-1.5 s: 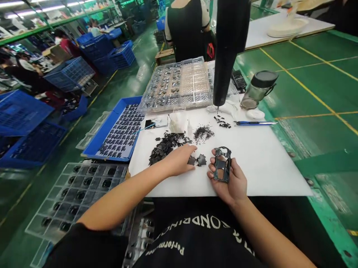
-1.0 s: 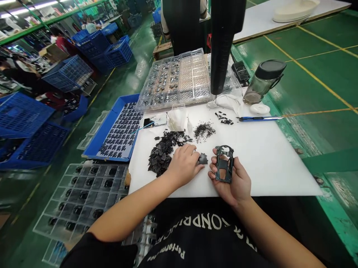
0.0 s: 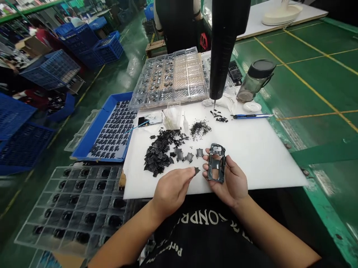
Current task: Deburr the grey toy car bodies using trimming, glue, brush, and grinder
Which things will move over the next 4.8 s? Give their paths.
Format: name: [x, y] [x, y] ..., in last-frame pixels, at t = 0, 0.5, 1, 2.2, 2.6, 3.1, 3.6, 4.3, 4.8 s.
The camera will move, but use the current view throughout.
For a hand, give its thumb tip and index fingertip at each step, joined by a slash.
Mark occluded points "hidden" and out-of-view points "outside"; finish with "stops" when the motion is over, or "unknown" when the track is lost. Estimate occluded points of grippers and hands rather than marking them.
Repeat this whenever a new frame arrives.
grey toy car body: [216, 163] [211, 171] [210, 175] [201, 174] [200, 178] [200, 178] [195, 183] [196, 187] [195, 188]
dark grey tabbed panel: [196, 170] [193, 177] [174, 179] hidden hidden [199, 183] [195, 185] [196, 187] [195, 188]
left hand: [189, 179]/[196, 172] [189, 193]/[193, 187] [169, 188]/[170, 186] [200, 199]/[202, 193] [198, 198]/[197, 198] [200, 210]/[208, 189] [197, 203]/[190, 188] [198, 208]/[190, 178] [198, 207]/[189, 178]
right hand: [226, 155]/[211, 150] [217, 160]/[201, 156] [217, 160]/[199, 158] [211, 167]/[195, 165] [208, 170]/[192, 168] [211, 168]/[194, 166] [203, 173]/[192, 174] [192, 185]/[187, 181] [191, 182]/[187, 182]

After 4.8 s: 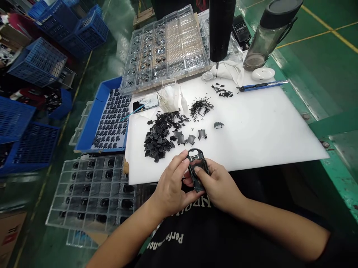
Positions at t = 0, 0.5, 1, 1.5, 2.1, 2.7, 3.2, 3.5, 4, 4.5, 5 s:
grey toy car body: [199, 170] [198, 171] [198, 169] [197, 167] [196, 167] [210, 174] [217, 154] [215, 153] [215, 153] [215, 153] [216, 157]
dark grey tabbed panel: [199, 170] [198, 171] [197, 169] [196, 167] [195, 167] [209, 174] [216, 155] [215, 153] [215, 153] [215, 153] [215, 157]
left hand: [203, 188]/[189, 160] [202, 186]/[189, 161] [203, 184]/[190, 161] [202, 181]/[187, 156] [202, 182]/[185, 157] [218, 198]/[198, 162] [165, 151]/[165, 149] [177, 139]/[171, 140] [174, 142]/[170, 144] [189, 161]/[184, 159] [186, 158]/[184, 155]
right hand: [193, 165]/[190, 164] [191, 164]/[190, 166] [194, 162]/[190, 162] [193, 164]/[188, 164] [195, 167]/[190, 161] [211, 162]/[199, 161] [222, 139]/[208, 140] [222, 139]/[208, 139] [220, 137]/[207, 139] [219, 139]/[207, 139] [221, 141]/[206, 141]

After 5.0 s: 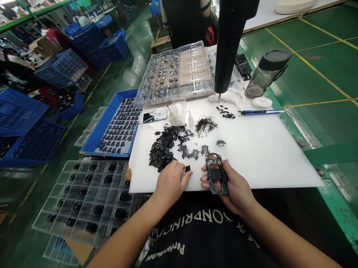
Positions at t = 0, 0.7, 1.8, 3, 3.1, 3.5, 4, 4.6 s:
grey toy car body: [216, 173] [211, 184] [215, 186] [204, 184] stops
small white glue bottle: [191, 121] [191, 121] [189, 121] [182, 160] [187, 163] [194, 167] [194, 168] [191, 169]
left hand: [188, 172]/[186, 168] [206, 167]/[207, 169] [190, 127]/[183, 120] [185, 165]/[181, 156] [195, 169]/[189, 160] [203, 173]/[196, 164] [203, 175]/[197, 165] [201, 176]/[195, 164]
right hand: [222, 159]/[208, 157] [215, 168]/[205, 169] [213, 166]/[208, 165] [201, 166]/[197, 167] stops

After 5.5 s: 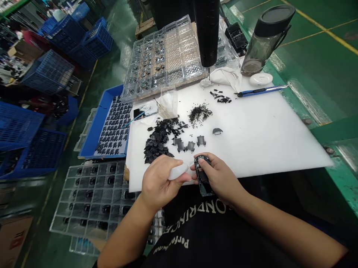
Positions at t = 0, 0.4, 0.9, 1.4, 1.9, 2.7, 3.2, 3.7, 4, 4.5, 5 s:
grey toy car body: [204, 176] [203, 176] [204, 175] [205, 175] [204, 175] [205, 176] [205, 176] [206, 176] [207, 175] [211, 178] [222, 195]
small white glue bottle: [178, 171] [178, 172] [140, 165] [149, 100] [167, 152] [162, 159] [166, 159] [116, 97] [144, 98] [177, 114] [180, 111]
thin toothpick: hidden hidden hidden hidden [195, 150] [188, 157] [189, 157] hidden hidden hidden hidden
left hand: [190, 177]/[185, 162] [189, 177]/[185, 163] [149, 169]/[138, 160] [160, 99]/[157, 99] [184, 145]/[184, 144] [177, 153]/[176, 150] [181, 153]/[181, 151] [127, 92]/[130, 96] [151, 97]/[148, 95] [184, 112]/[183, 115] [187, 115]/[178, 105]
right hand: [198, 157]/[195, 158] [198, 157]/[195, 158] [199, 156]/[194, 158] [200, 156]/[196, 156] [198, 157]/[195, 157] [199, 157]/[196, 158] [199, 157]/[195, 158] [200, 156]/[196, 157] [200, 156]/[197, 156] [205, 156]/[201, 155] [215, 165]/[205, 163]

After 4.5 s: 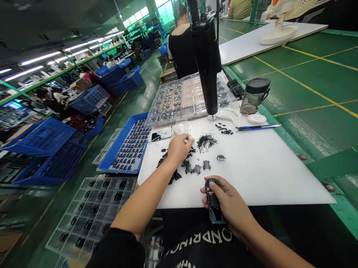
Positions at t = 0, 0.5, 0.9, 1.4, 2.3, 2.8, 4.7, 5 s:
grey toy car body: [214, 201] [222, 214] [218, 200] [233, 202] [220, 191] [211, 189] [209, 190] [206, 189]
thin blue-handled brush: [154, 139] [154, 139] [154, 139] [149, 137] [144, 144] [170, 186] hidden [166, 182]
left hand: [193, 139]/[192, 142] [195, 141]/[188, 133] [142, 148]/[143, 152] [140, 133]/[143, 135] [132, 148]/[137, 147] [157, 191]/[161, 186] unknown
right hand: [209, 179]/[206, 179] [216, 185]/[209, 184] [212, 172]/[208, 173] [224, 177]/[222, 174] [219, 171]/[207, 171] [214, 168]/[198, 170] [212, 169]/[196, 170] [210, 171]/[197, 171]

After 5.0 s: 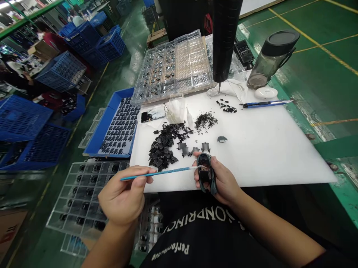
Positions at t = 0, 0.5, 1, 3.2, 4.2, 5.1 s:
grey toy car body: [206, 173] [206, 174] [207, 175] [235, 167] [243, 166] [228, 181]
thin blue-handled brush: [159, 173] [165, 171] [162, 172] [145, 119] stops
small curved grey hood piece: [222, 139] [222, 139] [222, 139] [222, 139] [220, 136] [223, 160]
left hand: [145, 176]/[146, 172] [152, 172]/[154, 170] [151, 172]/[151, 170] [126, 130]/[129, 132] [219, 138]/[217, 138] [224, 160]/[224, 158]
right hand: [211, 154]/[195, 154] [211, 155]/[194, 155] [211, 155]/[194, 155] [244, 146]/[223, 143] [255, 148]/[234, 143] [230, 154]/[213, 167]

